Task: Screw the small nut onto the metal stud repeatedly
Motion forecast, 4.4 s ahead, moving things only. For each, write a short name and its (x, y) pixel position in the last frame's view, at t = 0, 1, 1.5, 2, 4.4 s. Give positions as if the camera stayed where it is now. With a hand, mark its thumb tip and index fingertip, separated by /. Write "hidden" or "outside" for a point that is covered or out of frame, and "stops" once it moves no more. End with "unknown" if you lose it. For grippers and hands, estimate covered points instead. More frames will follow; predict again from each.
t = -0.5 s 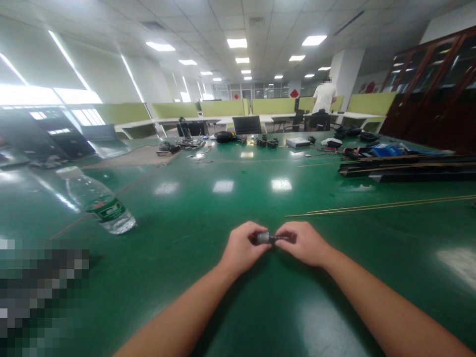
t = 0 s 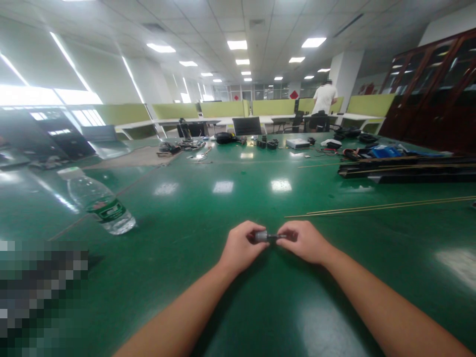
metal stud with round silver collar and nut: (262, 236) (220, 223) (169, 257) (60, 328) (152, 245)
left hand: (266, 243)/(266, 232) (232, 224)/(227, 219) unknown

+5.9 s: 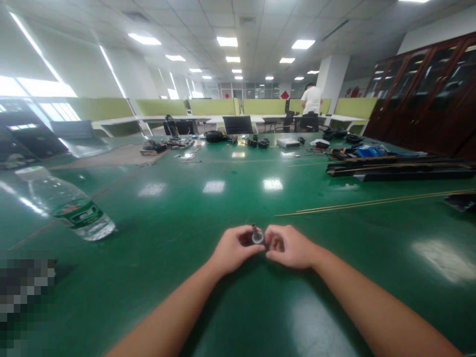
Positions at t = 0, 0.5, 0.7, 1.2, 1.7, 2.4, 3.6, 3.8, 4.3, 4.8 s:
left hand: (265, 248)/(263, 237) (266, 247)/(260, 239) (264, 241)/(256, 233) (260, 239)/(255, 228) (261, 243)/(259, 232) (262, 243)/(260, 234) (260, 243)/(258, 234) (259, 243)/(257, 232) stops
right hand: (270, 257)/(267, 248) (269, 258)/(268, 249) (268, 257)/(265, 248) (270, 244)/(264, 231) (269, 242)/(262, 230) (267, 244)/(264, 239) (268, 241)/(264, 239) (269, 241)/(265, 239) stops

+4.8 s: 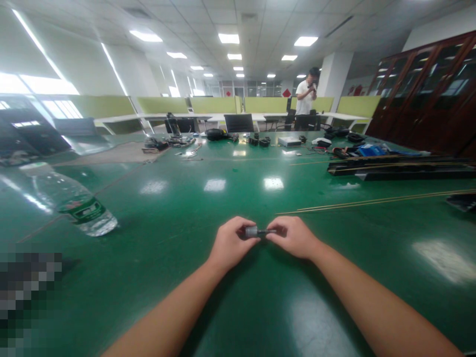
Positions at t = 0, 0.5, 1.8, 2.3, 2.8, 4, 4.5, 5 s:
metal stud with round silver collar and nut: (253, 232) (252, 230) (216, 222) (160, 257) (46, 328) (46, 328) (101, 277) (133, 247)
left hand: (257, 238)/(256, 228) (256, 237)/(254, 227) (229, 224)/(221, 219) unknown
right hand: (269, 237)/(267, 234) (270, 235)/(269, 233) (271, 233)/(271, 231) (270, 235)/(268, 232) (269, 237)/(268, 234) (266, 247)/(266, 246) stops

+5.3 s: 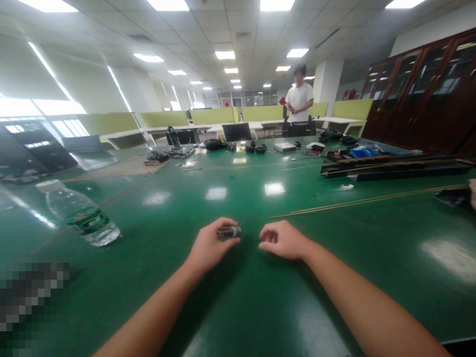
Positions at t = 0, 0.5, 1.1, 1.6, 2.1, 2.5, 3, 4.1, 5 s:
metal stud with round silver collar and nut: (232, 232) (246, 238) (245, 236) (243, 232) (239, 230) (240, 234) (245, 234) (241, 237) (240, 239)
left hand: (241, 239)/(238, 227) (257, 247)/(253, 236) (257, 248)/(252, 237) (253, 242)/(249, 232) (252, 238)/(248, 231) (247, 242)/(249, 232) (253, 246)/(254, 233) (252, 245)/(249, 238) (250, 246)/(249, 239)
right hand: (261, 247)/(262, 243) (261, 253)/(260, 249) (259, 254)/(259, 249) (258, 255)/(253, 248) (258, 250)/(254, 246) (260, 247)/(254, 235) (259, 246)/(256, 236) (258, 245)/(251, 241) (255, 245)/(254, 245)

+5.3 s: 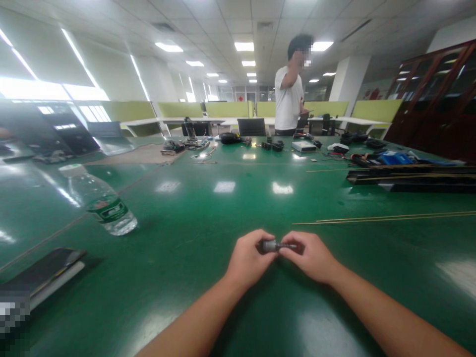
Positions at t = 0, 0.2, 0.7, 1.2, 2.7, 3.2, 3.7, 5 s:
metal stud with round silver collar and nut: (271, 246) (270, 245) (268, 242) (265, 241) (239, 224) (181, 261) (60, 337) (60, 337)
left hand: (276, 252)/(275, 243) (275, 251)/(274, 242) (271, 249)/(271, 239) (270, 248)/(269, 237) (248, 226)/(242, 221) unknown
right hand: (282, 250)/(281, 251) (282, 249)/(282, 250) (284, 246)/(284, 247) (285, 245)/(284, 244) (290, 232)/(295, 252) (286, 235)/(291, 252) (283, 240)/(289, 253) (280, 257)/(279, 257)

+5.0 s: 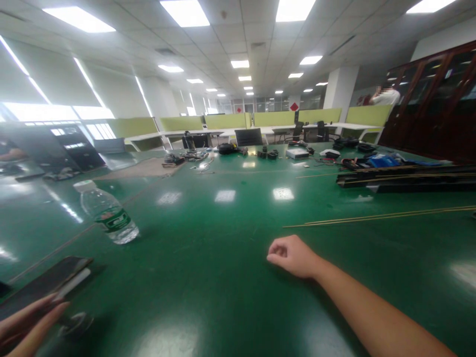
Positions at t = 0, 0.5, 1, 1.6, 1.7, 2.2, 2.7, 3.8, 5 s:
metal stud with round silver collar and nut: (77, 324) hidden hidden (258, 247) (258, 248) (258, 243) (257, 238) (265, 249) (263, 251)
right hand: (269, 259)/(269, 259) (269, 259)/(269, 259) (269, 260)/(270, 260) (272, 263)/(272, 252) (272, 263)/(268, 250) (272, 264)/(262, 241) (272, 264)/(263, 241) (273, 254)/(267, 245) (273, 254)/(270, 253)

